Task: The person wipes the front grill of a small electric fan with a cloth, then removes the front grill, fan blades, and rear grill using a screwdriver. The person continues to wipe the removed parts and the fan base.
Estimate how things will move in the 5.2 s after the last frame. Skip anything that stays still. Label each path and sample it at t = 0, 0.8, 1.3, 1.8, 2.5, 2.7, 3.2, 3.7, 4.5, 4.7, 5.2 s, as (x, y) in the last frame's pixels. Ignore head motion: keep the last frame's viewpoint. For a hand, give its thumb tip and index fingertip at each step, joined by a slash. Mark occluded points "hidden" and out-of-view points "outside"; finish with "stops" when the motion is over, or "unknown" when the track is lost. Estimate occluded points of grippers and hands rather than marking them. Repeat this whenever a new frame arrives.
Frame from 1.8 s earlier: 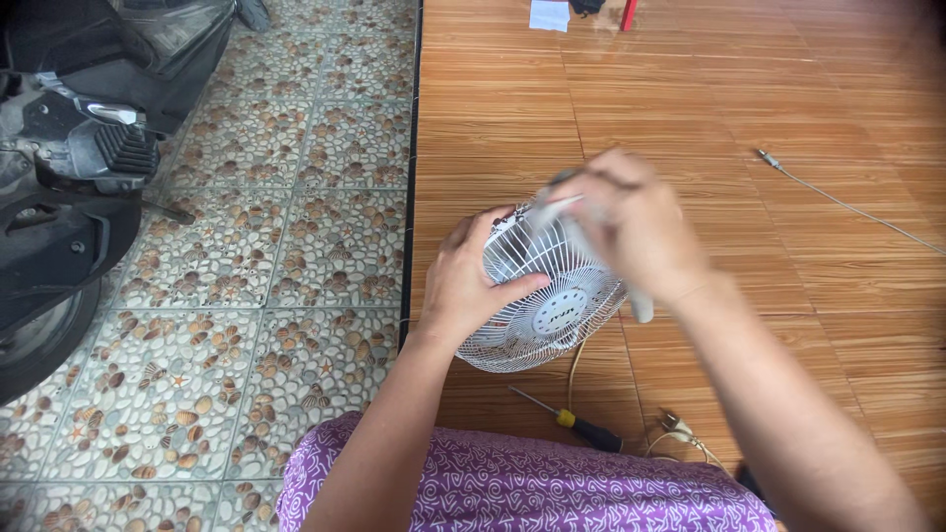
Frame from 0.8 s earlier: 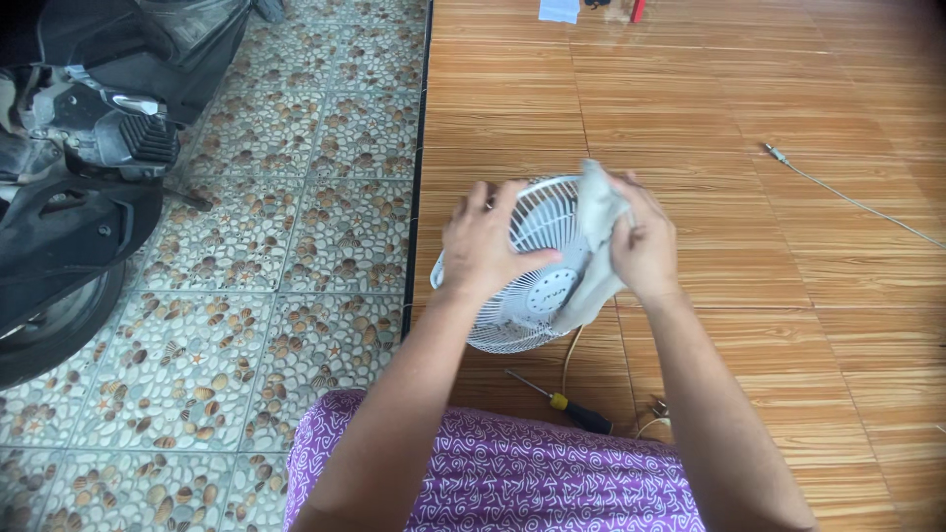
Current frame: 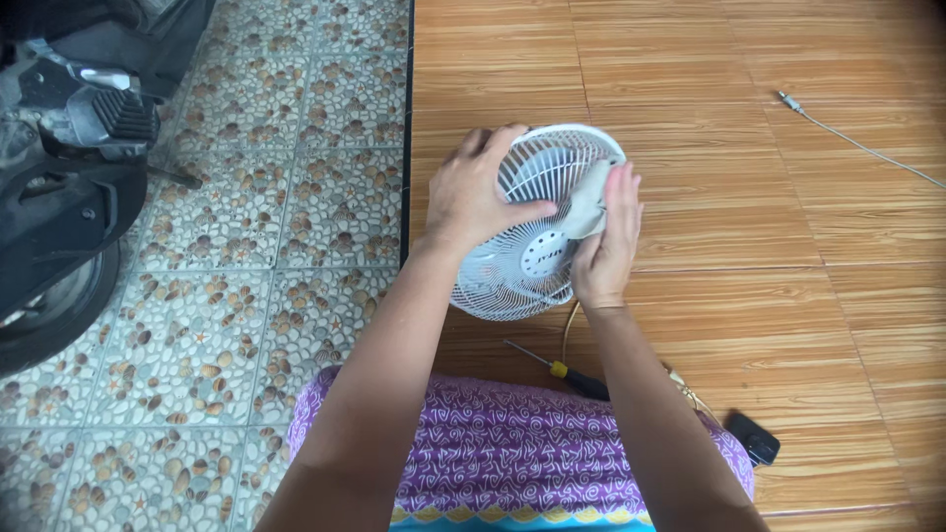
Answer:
small white electric fan: (532, 211) (524, 201) (534, 204) (531, 202) (522, 199) (529, 198) (518, 193) (519, 204) (538, 202) (534, 200) (517, 202)
white wire front grill: (538, 236) (534, 218) (543, 222) (541, 219) (531, 216) (538, 218) (531, 212) (531, 219) (559, 222) (557, 219) (538, 222)
light grey cloth: hidden (530, 255) (515, 315) (552, 328) (636, 294) (620, 311) (622, 304) (451, 368) (215, 337) (245, 373) (174, 373)
left hand: (552, 217)/(519, 127) (541, 164)/(523, 111) (541, 170)/(521, 114) (548, 189)/(515, 111) (537, 176)/(510, 103) (539, 178)/(510, 104) (481, 242)/(411, 176) (493, 266)/(420, 202) (492, 278)/(460, 228) (491, 281)/(456, 235) (506, 263)/(423, 202)
right hand: (605, 209)/(618, 161) (550, 248)/(571, 229) (514, 309)/(521, 275) (544, 282)/(557, 266) (599, 225)/(626, 207) (564, 249)/(583, 231) (588, 250)/(615, 241) (520, 230)/(549, 197) (436, 272)/(398, 256) (472, 315)/(429, 308) (585, 226)/(579, 177)

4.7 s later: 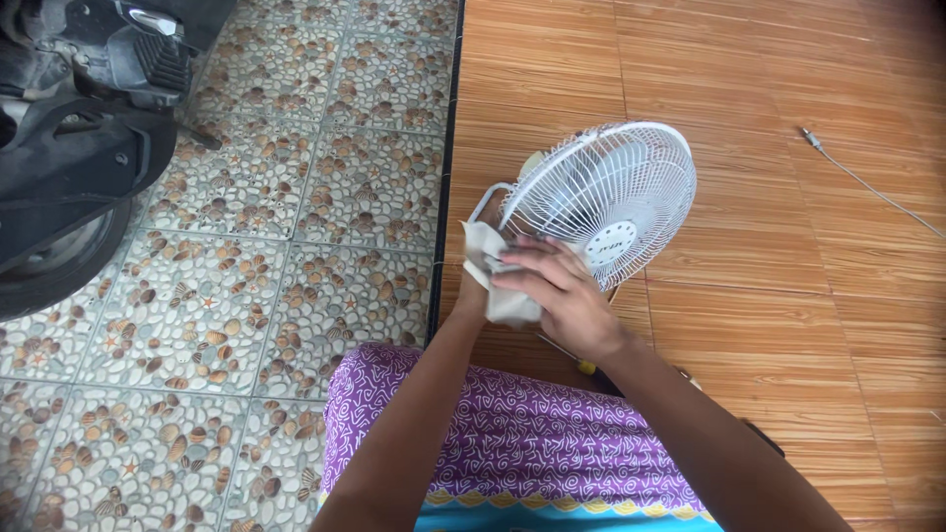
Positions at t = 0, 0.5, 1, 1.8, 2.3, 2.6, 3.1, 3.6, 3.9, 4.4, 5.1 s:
small white electric fan: (588, 197) (585, 193) (582, 196) (577, 208) (573, 217) (577, 209) (582, 194) (581, 189) (579, 193) (584, 197) (573, 190)
white wire front grill: (608, 217) (602, 214) (592, 217) (605, 224) (613, 224) (614, 216) (622, 194) (621, 193) (618, 196) (625, 203) (610, 197)
light grey cloth: (503, 275) (645, 192) (627, 310) (669, 331) stops
black and yellow screwdriver: (590, 368) (590, 368) (590, 368) (590, 368) (590, 368) (590, 368) (590, 368) (628, 329) (617, 336) stops
left hand: (535, 269)/(503, 221) (566, 250)/(489, 181) (551, 235)/(483, 178) (573, 275)/(519, 216) (608, 290)/(542, 236) (599, 274)/(542, 208) (596, 261)/(545, 198) (575, 260)/(540, 198) (582, 253)/(543, 193) (629, 237)/(546, 160) (626, 227)/(549, 155)
right hand: (533, 295)/(501, 280) (647, 224)/(656, 175) (654, 314)/(674, 286) (625, 248)/(667, 225) (638, 233)/(671, 209) (627, 260)/(634, 264) (576, 330)/(591, 316) (618, 331)/(626, 317) (607, 342)/(620, 321) (660, 210)/(673, 191) (579, 168)/(586, 136)

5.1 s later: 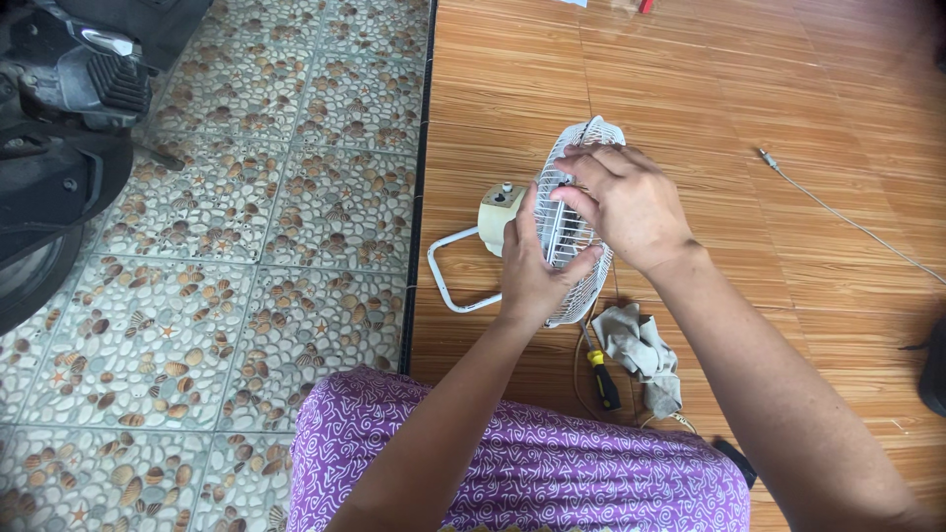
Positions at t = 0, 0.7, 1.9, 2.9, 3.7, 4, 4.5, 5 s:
small white electric fan: (550, 219) (548, 217) (566, 219) (563, 218) (563, 219) (563, 219) (569, 220) (574, 204)
white wire front grill: (585, 226) (584, 226) (602, 215) (601, 215) (596, 220) (596, 220) (601, 220) (603, 205)
left hand: (603, 254)/(526, 184) (598, 244)/(528, 180) (602, 290)/(522, 200) (608, 283)/(525, 197) (602, 282)/(527, 198) (604, 285)/(528, 199) (599, 273)/(529, 187) (583, 270)/(526, 177)
right hand: (555, 198)/(561, 167) (552, 163)/(565, 154) (550, 319)/(599, 285) (586, 319)/(540, 328) (586, 320)/(549, 325) (582, 321)/(542, 325) (543, 318)/(621, 259) (538, 318)/(609, 258)

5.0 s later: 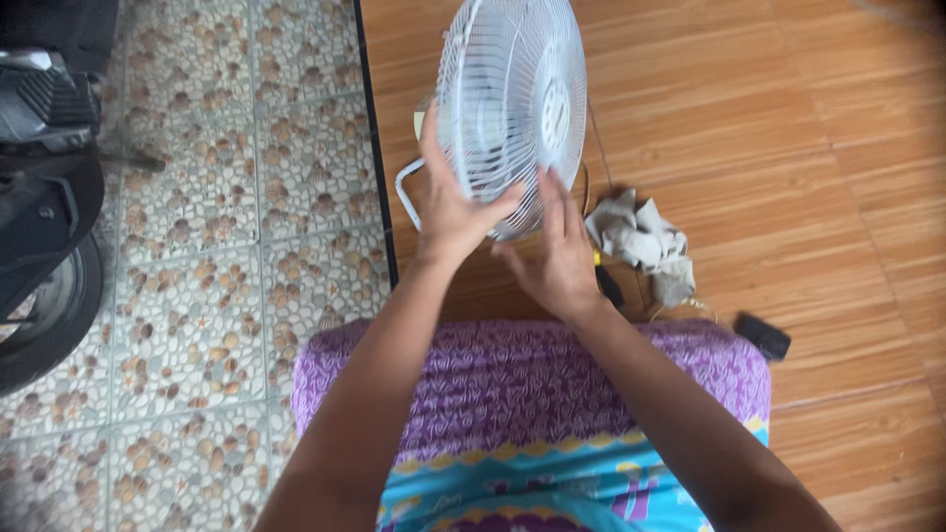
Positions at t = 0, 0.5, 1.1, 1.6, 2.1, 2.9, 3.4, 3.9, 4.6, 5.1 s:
small white electric fan: (495, 121) (486, 149) (500, 140) (511, 141) (514, 133) (519, 131) (549, 112) (554, 100) (546, 105) (547, 131)
white wire front grill: (528, 112) (507, 173) (496, 174) (509, 177) (508, 173) (509, 173) (523, 167) (524, 156) (519, 156) (531, 166)
left hand: (524, 192)/(430, 106) (461, 231)/(403, 130) (452, 167)/(368, 101) (520, 154)/(430, 70) (514, 159)/(434, 70) (587, 197)/(606, 86) (583, 218)/(620, 113) (572, 213)/(617, 118) (580, 210)/(619, 110) (434, 130)/(386, 145)
right hand: (497, 254)/(549, 171) (598, 125)/(582, 134) (593, 178)/(596, 165) (626, 105)/(605, 112) (622, 111)/(601, 115) (621, 107)/(612, 132) (629, 193)/(643, 167) (620, 207)/(645, 180) (611, 202)/(639, 155) (613, 211)/(669, 162)

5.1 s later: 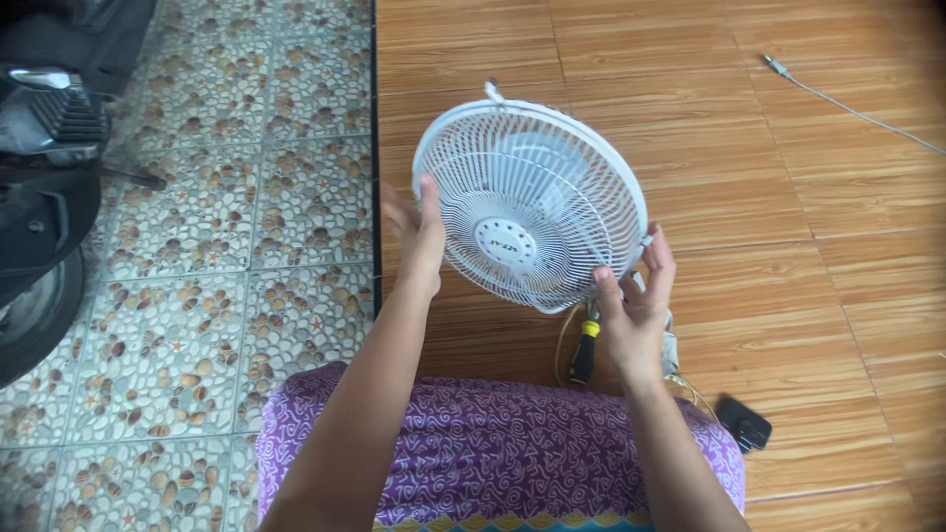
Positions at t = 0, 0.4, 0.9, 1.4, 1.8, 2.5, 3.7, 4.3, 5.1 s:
white wire front grill: (520, 219) (527, 228) (534, 239) (528, 267) (528, 322) (532, 425) (783, 271) (734, 259) (748, 271)
light grey cloth: (665, 343) (665, 343) (665, 343) (665, 343) (665, 343) (665, 343) (665, 343) (665, 343) (621, 310)
left hand: (427, 175)/(380, 180) (446, 211)/(420, 199) (432, 231)/(438, 229) (425, 260)/(432, 250) (405, 288)/(412, 278) (411, 347)/(420, 301) (471, 273)/(468, 268) (501, 289)/(503, 283) (469, 285)/(478, 273)
right hand: (598, 272)/(657, 230) (618, 278)/(680, 238) (642, 269)/(673, 229) (649, 305)/(693, 264) (660, 344)/(688, 299) (669, 412)/(632, 379) (826, 339)/(805, 316) (758, 315)/(749, 312) (642, 311)/(639, 301)

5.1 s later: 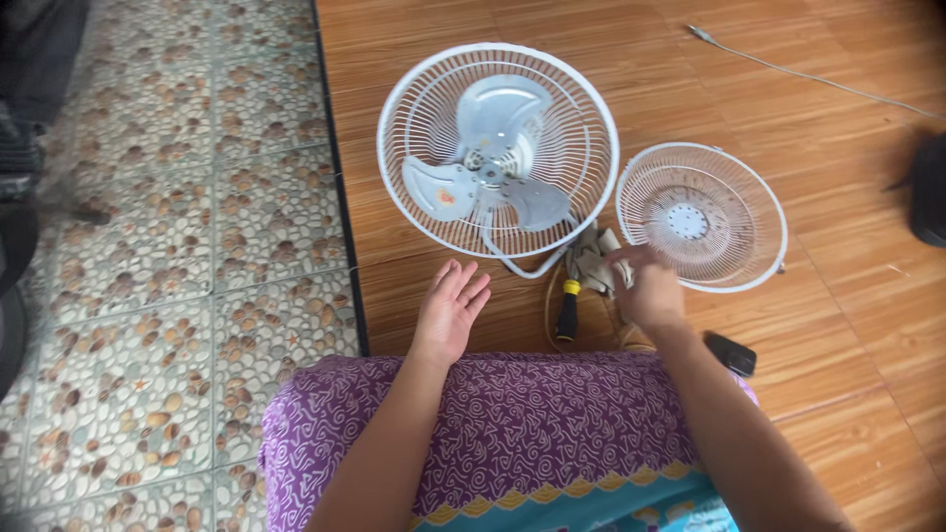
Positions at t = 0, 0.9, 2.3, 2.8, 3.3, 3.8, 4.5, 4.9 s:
small white electric fan: (498, 158) (498, 158) (478, 196) (481, 187) stops
light grey cloth: (599, 263) (541, 270) (584, 251) (434, 220) (457, 284) (516, 357) (437, 264) (503, 368)
left hand: (453, 265)/(458, 260) (424, 214)/(422, 213) (378, 270)/(408, 248) (391, 251)/(425, 228) (388, 249)/(420, 226) (379, 252)/(409, 223) (433, 259)/(410, 233) (439, 259)/(409, 225)
right hand: (613, 276)/(610, 268) (589, 255)/(625, 217) (608, 207)/(613, 190) (469, 250)/(460, 214) (502, 277)/(506, 258) (526, 348)/(524, 340) (464, 301)/(453, 270) (514, 368)/(518, 349)

